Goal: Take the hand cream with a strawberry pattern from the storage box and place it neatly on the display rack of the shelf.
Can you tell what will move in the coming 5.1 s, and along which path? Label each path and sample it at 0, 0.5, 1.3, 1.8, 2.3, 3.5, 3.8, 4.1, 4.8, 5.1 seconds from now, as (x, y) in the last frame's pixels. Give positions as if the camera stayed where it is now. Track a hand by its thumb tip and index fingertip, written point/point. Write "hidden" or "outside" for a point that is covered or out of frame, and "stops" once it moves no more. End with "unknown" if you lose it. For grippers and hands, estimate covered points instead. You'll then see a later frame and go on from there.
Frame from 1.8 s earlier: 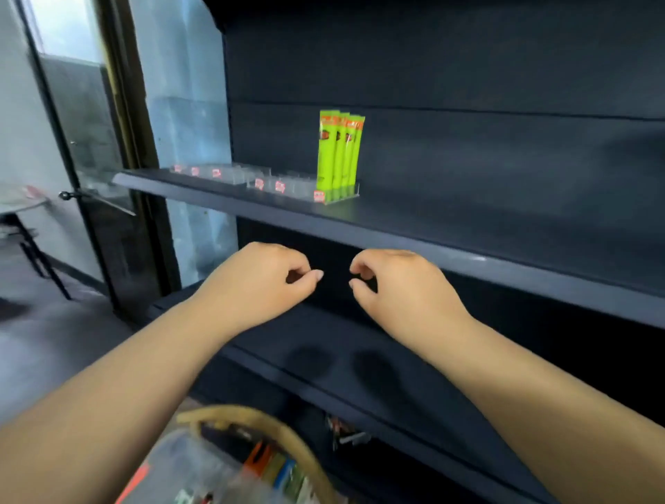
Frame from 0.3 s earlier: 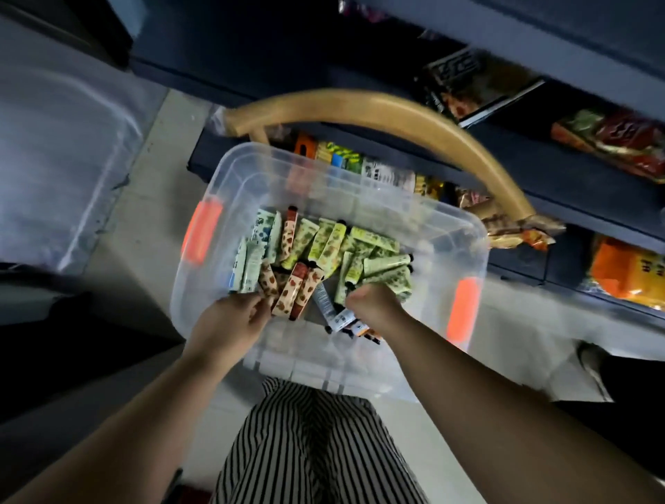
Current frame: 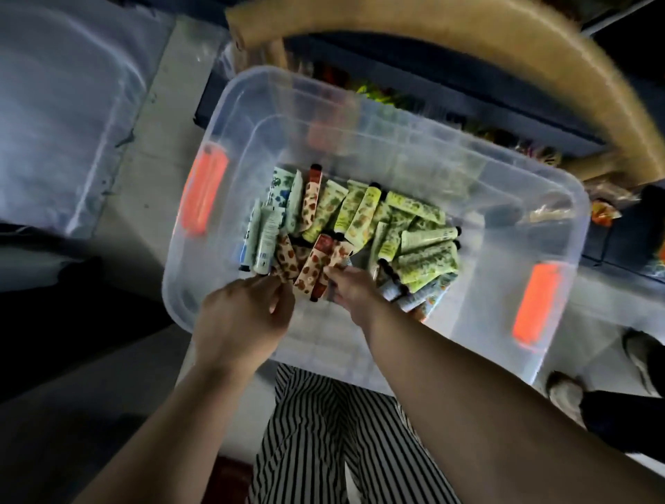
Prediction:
strawberry hand cream tube: (332, 267) (376, 281) (513, 238) hidden hidden hidden hidden hidden hidden hidden
strawberry hand cream tube: (314, 264) (318, 259) (351, 260) hidden hidden hidden hidden hidden hidden hidden
left hand: (282, 291)/(274, 312) (309, 269)/(303, 275) (342, 264)/(346, 244) unknown
right hand: (318, 270)/(322, 275) (362, 274)/(362, 276) (475, 228)/(489, 241) unknown

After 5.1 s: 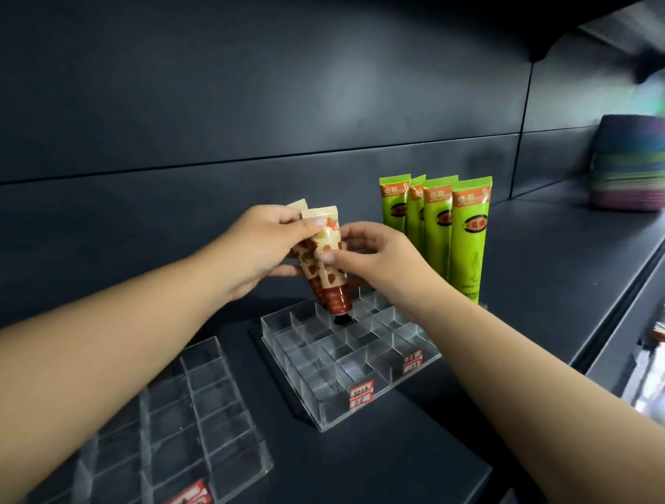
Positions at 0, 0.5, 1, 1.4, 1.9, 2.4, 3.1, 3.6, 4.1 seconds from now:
strawberry hand cream tube: (329, 262) (321, 239) (323, 233) (348, 241) (351, 259) (353, 260) (357, 266) stops
strawberry hand cream tube: (309, 257) (342, 270) (407, 217) (432, 222) (428, 225) (401, 241) (391, 247) (361, 250) (377, 269)
left hand: (328, 216)/(332, 226) (311, 194)/(324, 196) (315, 198)/(317, 201) (342, 211)/(339, 215) (354, 229)/(347, 235) (352, 243)/(347, 234) (379, 208)/(378, 212) (355, 220)/(349, 217) (367, 244)/(361, 243)
right hand: (316, 253)/(322, 245) (328, 248)/(316, 251) (391, 237)/(391, 213) (405, 242)/(411, 228) (403, 245)/(404, 228) (392, 259)/(389, 229) (381, 265)/(388, 222) (410, 321)/(391, 303) (406, 351)/(393, 341)

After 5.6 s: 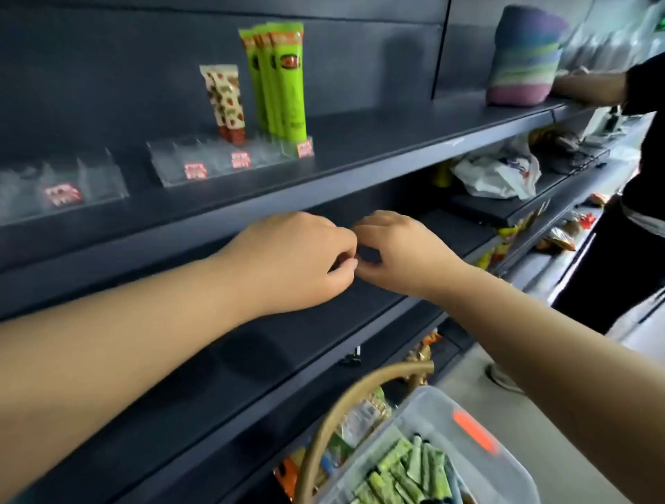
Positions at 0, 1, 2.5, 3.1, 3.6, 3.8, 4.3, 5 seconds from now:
strawberry hand cream tube: hidden outside outside outside (420, 497) (429, 449) (342, 266) (70, 152)
strawberry hand cream tube: hidden hidden outside outside (452, 458) (446, 415) (349, 236) (244, 131)
left hand: (359, 250)/(346, 256) (360, 489)/(359, 492) outside outside (418, 484)/(415, 472) (423, 429)/(418, 421) (318, 232)/(320, 212) (79, 125)/(70, 120)
right hand: (346, 252)/(347, 258) (424, 470)/(419, 470) outside outside (452, 456)/(449, 455) (444, 412)/(440, 420) (342, 228)/(331, 240) (226, 140)/(217, 117)

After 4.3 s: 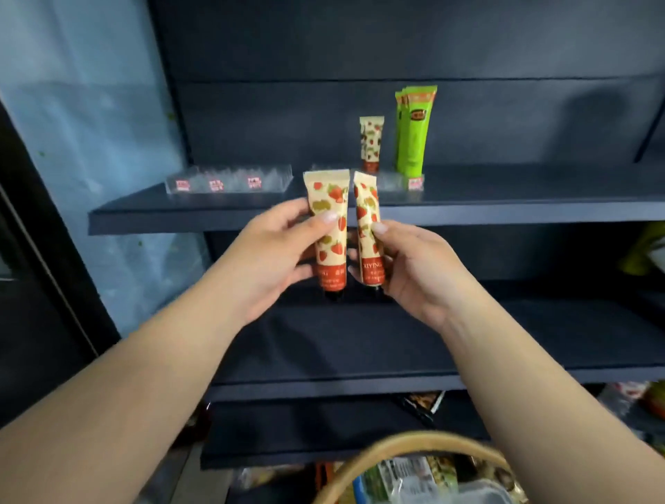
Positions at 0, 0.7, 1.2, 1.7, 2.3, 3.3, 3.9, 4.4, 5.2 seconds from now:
strawberry hand cream tube: (329, 231) (256, 154) (264, 126) (353, 123) (367, 143) (359, 145) stops
strawberry hand cream tube: (369, 230) (346, 154) (361, 122) (390, 133) (390, 140) (373, 130) (367, 130) (374, 147) (373, 147)
left hand: (333, 212)/(342, 202) (266, 142)/(263, 139) (276, 114)/(275, 109) (372, 112)/(358, 105) (382, 136)/(370, 127) (371, 109)/(367, 112) (372, 119)/(377, 117) (378, 138)/(384, 134) (374, 143)/(379, 137)
right hand: (368, 224)/(351, 226) (337, 160)/(336, 145) (356, 125)/(357, 112) (379, 139)/(392, 125) (379, 140)/(394, 127) (370, 134)/(389, 120) (388, 179)/(393, 191) (391, 185)/(389, 195) (392, 186)/(389, 196)

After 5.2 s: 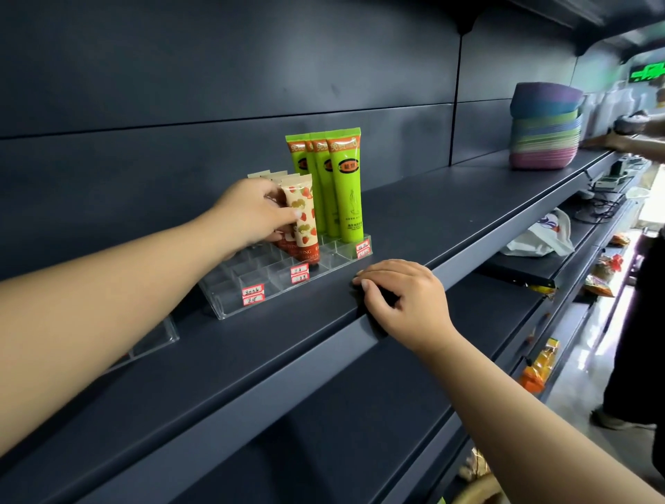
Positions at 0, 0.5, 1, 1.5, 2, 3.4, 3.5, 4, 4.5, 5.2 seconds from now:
left hand: (300, 212)/(300, 202) (289, 181)/(287, 182) (479, 487)/(459, 480) outside outside outside outside outside outside outside
right hand: (367, 273)/(355, 282) (393, 272)/(376, 278) (490, 426)/(469, 412) outside outside outside outside outside outside outside

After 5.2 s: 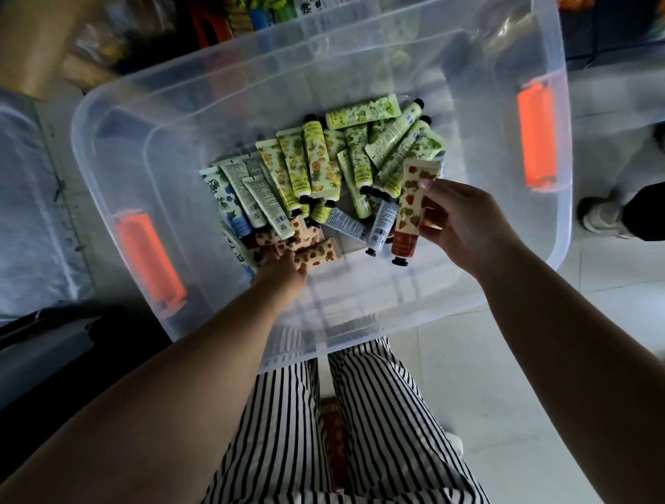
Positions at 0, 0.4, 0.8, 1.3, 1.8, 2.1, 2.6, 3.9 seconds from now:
strawberry hand cream tube: (412, 210) (421, 206) (395, 117) hidden hidden hidden hidden hidden
strawberry hand cream tube: (313, 256) (329, 260) (244, 156) hidden hidden hidden hidden hidden
left hand: (305, 262)/(289, 249) (317, 265)/(307, 263) (205, 148)/(249, 197) unknown
right hand: (415, 185)/(408, 186) (426, 178)/(417, 178) (388, 26)/(367, 30) unknown

